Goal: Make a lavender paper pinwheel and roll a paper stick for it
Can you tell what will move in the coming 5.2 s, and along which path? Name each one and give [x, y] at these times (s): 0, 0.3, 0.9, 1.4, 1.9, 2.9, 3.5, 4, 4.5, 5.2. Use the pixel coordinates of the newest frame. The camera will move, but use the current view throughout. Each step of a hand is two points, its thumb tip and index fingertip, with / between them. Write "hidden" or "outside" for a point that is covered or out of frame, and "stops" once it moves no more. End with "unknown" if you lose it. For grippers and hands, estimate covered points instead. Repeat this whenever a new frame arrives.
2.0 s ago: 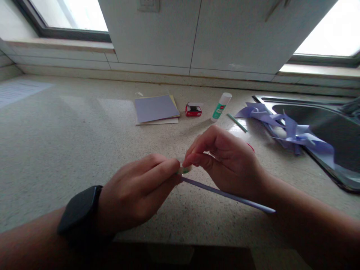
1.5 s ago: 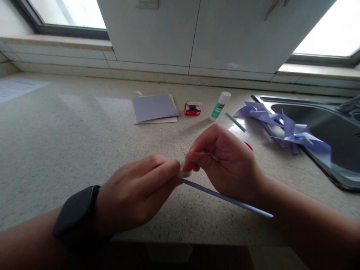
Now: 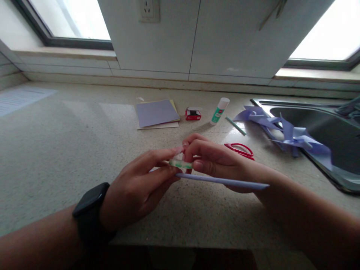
rolled lavender paper stick: [205, 179] [209, 196] [212, 199] [219, 212] [217, 204] [215, 197] [201, 174] [196, 163] [170, 152] [163, 151]
small roll of clear tape: [181, 163] [188, 159] [189, 176] [192, 181] [190, 179] [189, 175] [183, 169] [192, 173] [184, 154] [177, 146]
left hand: [173, 175]/[181, 172] [174, 179]/[184, 175] [175, 181]/[188, 179] [177, 187]/[192, 182] [177, 186]/[190, 183] [174, 183]/[187, 178] [176, 178]/[182, 178] [186, 180]/[191, 194] [177, 153]/[183, 170] [171, 146]/[177, 152]
right hand: [192, 166]/[189, 169] [190, 161]/[192, 166] [194, 183]/[192, 183] [199, 192]/[197, 192] [197, 187]/[196, 192] [195, 184]/[192, 186] [197, 181]/[190, 170] [206, 172]/[204, 173] [214, 160]/[216, 161] [198, 150]/[211, 136]

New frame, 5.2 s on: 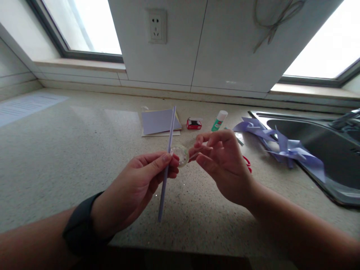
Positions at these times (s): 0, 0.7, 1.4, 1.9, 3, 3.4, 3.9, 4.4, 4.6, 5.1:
rolled lavender paper stick: [168, 159] [170, 160] [169, 153] [172, 152] [169, 152] [168, 152] [168, 153] [175, 154] [176, 157] [181, 158]
small roll of clear tape: [180, 155] [181, 156] [194, 148] [193, 158] [197, 157] [201, 151] [198, 152] [195, 139] [201, 133] [194, 143]
left hand: [175, 155]/[180, 161] [178, 157]/[185, 161] [176, 155]/[178, 165] [179, 158]/[179, 168] [175, 157]/[175, 165] [175, 157]/[175, 165] [176, 157]/[175, 164] [181, 163]/[182, 170] [183, 165]/[182, 173] [182, 171]/[189, 173]
right hand: [198, 160]/[210, 148] [190, 164]/[206, 143] [199, 158]/[200, 148] [200, 168]/[198, 160] [204, 160]/[200, 154] [206, 146]/[201, 150] [202, 154]/[206, 163] [200, 147]/[192, 148] [204, 146]/[200, 144] [188, 159]/[186, 153]

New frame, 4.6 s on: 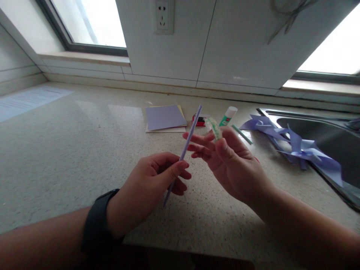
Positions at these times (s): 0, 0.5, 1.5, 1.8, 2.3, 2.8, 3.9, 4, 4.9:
rolled lavender paper stick: [183, 154] [190, 156] [190, 162] [187, 163] [186, 158] [185, 159] [187, 158] stops
small roll of clear tape: [214, 129] [206, 139] [206, 139] [208, 143] [201, 160] stops
left hand: [191, 162]/[190, 172] [190, 169]/[196, 172] [193, 163]/[196, 171] [192, 164]/[195, 167] [192, 162]/[194, 164] [191, 161]/[194, 163] [194, 164]/[193, 166] [193, 164]/[192, 166] [196, 176]/[198, 169]
right hand: [217, 143]/[212, 141] [198, 157]/[196, 150] [199, 156]/[199, 155] [206, 153]/[202, 158] [192, 169]/[215, 179] [202, 165]/[207, 183] [189, 170]/[210, 181] [188, 169]/[211, 180] [188, 171]/[213, 182]

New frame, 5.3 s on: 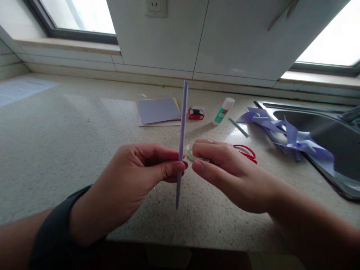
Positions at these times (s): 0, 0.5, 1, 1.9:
small roll of clear tape: [195, 154] [193, 158] [203, 151] [211, 135]
left hand: [188, 167]/[189, 165] [188, 169]/[188, 159] [188, 168]/[184, 157] [188, 160]/[185, 158]
right hand: [188, 165]/[206, 176] [189, 168]/[201, 182] [185, 167]/[208, 173] [185, 161]/[199, 159]

